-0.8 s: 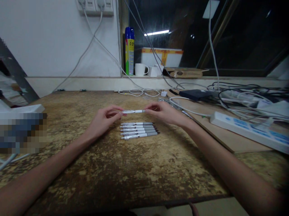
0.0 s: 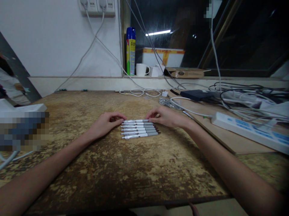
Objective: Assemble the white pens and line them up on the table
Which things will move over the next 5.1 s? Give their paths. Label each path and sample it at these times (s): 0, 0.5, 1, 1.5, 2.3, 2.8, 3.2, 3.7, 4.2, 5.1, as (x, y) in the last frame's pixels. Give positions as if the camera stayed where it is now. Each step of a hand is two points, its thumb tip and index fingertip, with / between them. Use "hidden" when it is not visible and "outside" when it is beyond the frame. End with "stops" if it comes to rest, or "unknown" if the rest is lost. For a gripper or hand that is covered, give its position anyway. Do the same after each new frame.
white pen with grey grip: (137, 121) (137, 121) (136, 121) (136, 121) (136, 121) (136, 121) (136, 121) (137, 121) (136, 120) (135, 108)
row of white pens: (139, 129) (139, 129) (139, 129) (139, 129) (139, 129) (139, 129) (139, 129) (137, 129) (137, 128) (136, 114)
white pen with grey grip: (140, 136) (140, 136) (140, 136) (140, 136) (140, 136) (140, 136) (140, 136) (138, 135) (137, 135) (136, 119)
left hand: (125, 120)/(127, 121) (125, 120)/(128, 122) (124, 119)/(127, 121) (121, 117)/(124, 118) (110, 111)/(115, 112) (111, 112)/(116, 113) (113, 115)/(119, 115) (125, 118)/(125, 111) (122, 115)/(122, 109) (124, 101)/(125, 100)
right hand: (148, 121)/(145, 122) (150, 121)/(146, 123) (152, 114)/(148, 115) (157, 111)/(153, 113) (161, 109)/(155, 111) (161, 110)/(155, 111) (160, 112)/(153, 110) (147, 117)/(144, 114) (148, 115)/(144, 111) (144, 103)/(142, 102)

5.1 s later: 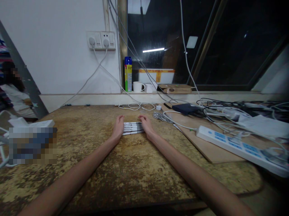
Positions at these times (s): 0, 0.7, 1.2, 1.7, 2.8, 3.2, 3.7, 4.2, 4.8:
left hand: (123, 117)/(124, 115) (123, 118)/(125, 116) (123, 119)/(125, 118) (119, 121)/(121, 119) (115, 130)/(120, 131) stops
right hand: (141, 118)/(139, 116) (140, 120)/(137, 118) (141, 121)/(137, 120) (143, 121)/(139, 120) (150, 125)/(146, 123) (150, 125)/(146, 124) (150, 125)/(145, 124) (149, 125)/(144, 125) (146, 129)/(141, 130)

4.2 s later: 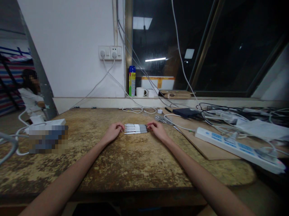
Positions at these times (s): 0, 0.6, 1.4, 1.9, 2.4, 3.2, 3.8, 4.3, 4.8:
left hand: (121, 129)/(125, 130) (121, 129)/(125, 130) (122, 126)/(125, 128) (132, 129)/(134, 128) (136, 128)/(136, 128) (134, 130)/(132, 134) (135, 129)/(135, 133) (135, 129)/(133, 136) (135, 129)/(133, 136)
right hand: (151, 126)/(147, 125) (148, 128)/(144, 130) (144, 134)/(143, 134) (141, 127)/(140, 128) (142, 131)/(142, 131) (148, 132)/(142, 132) (143, 131)/(141, 130) stops

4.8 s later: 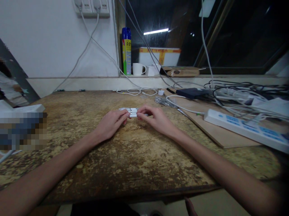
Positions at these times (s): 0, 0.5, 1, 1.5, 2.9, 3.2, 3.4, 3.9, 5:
white pen with grey grip: (133, 115) (133, 115) (132, 114) (129, 112) (120, 106) (119, 108) stops
grey pen grip section: hidden hidden (143, 112) (146, 108) (156, 102) (155, 100) (157, 98) (158, 96) (160, 99)
left hand: (129, 115)/(127, 123) (129, 115)/(128, 123) (128, 116)/(135, 114) (126, 114)/(137, 112) (119, 108)/(125, 104) (119, 109)/(124, 106) (121, 110)/(126, 107) stops
right hand: (138, 116)/(137, 115) (138, 117)/(136, 114) (140, 116)/(137, 112) (144, 109)/(141, 108) (152, 100)/(151, 106) (151, 99)/(151, 101) (151, 99)/(151, 98) (152, 97)/(152, 95) (157, 93)/(155, 100)

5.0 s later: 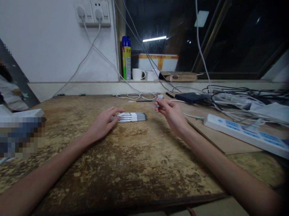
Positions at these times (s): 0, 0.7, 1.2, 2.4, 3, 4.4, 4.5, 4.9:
grey pen grip section: (159, 104) (159, 106) (160, 107) (155, 108) (149, 111) stops
left hand: (121, 116)/(127, 113) (121, 117)/(127, 114) (123, 116)/(128, 111) (123, 113)/(127, 110) (127, 118)/(129, 115) (125, 115)/(127, 113) stops
right hand: (157, 99)/(155, 105) (156, 100)/(156, 109) (156, 100)/(156, 109) (150, 106)/(150, 110) (144, 114)/(142, 113) (149, 110)/(146, 108) (148, 110)/(145, 109) (145, 112)/(144, 110)

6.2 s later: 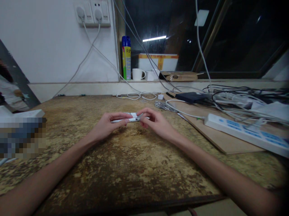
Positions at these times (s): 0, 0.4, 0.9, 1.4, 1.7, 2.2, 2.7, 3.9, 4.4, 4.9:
white pen with grey grip: (131, 120) (132, 120) (132, 120) (132, 120) (132, 120) (132, 120) (133, 121) (152, 110) stops
left hand: (130, 121)/(133, 119) (130, 122)/(133, 119) (130, 122)/(133, 119) (130, 121)/(132, 118) (130, 122)/(133, 118) (130, 122)/(132, 118) (131, 122)/(131, 115) (121, 110)/(126, 114) stops
right hand: (140, 118)/(137, 117) (140, 117)/(137, 117) (140, 117)/(137, 118) (141, 118)/(138, 117) (142, 117)/(138, 117) (141, 118)/(137, 118) (141, 116)/(137, 119) (158, 88)/(155, 99) (156, 92)/(157, 97) (159, 89)/(157, 94)

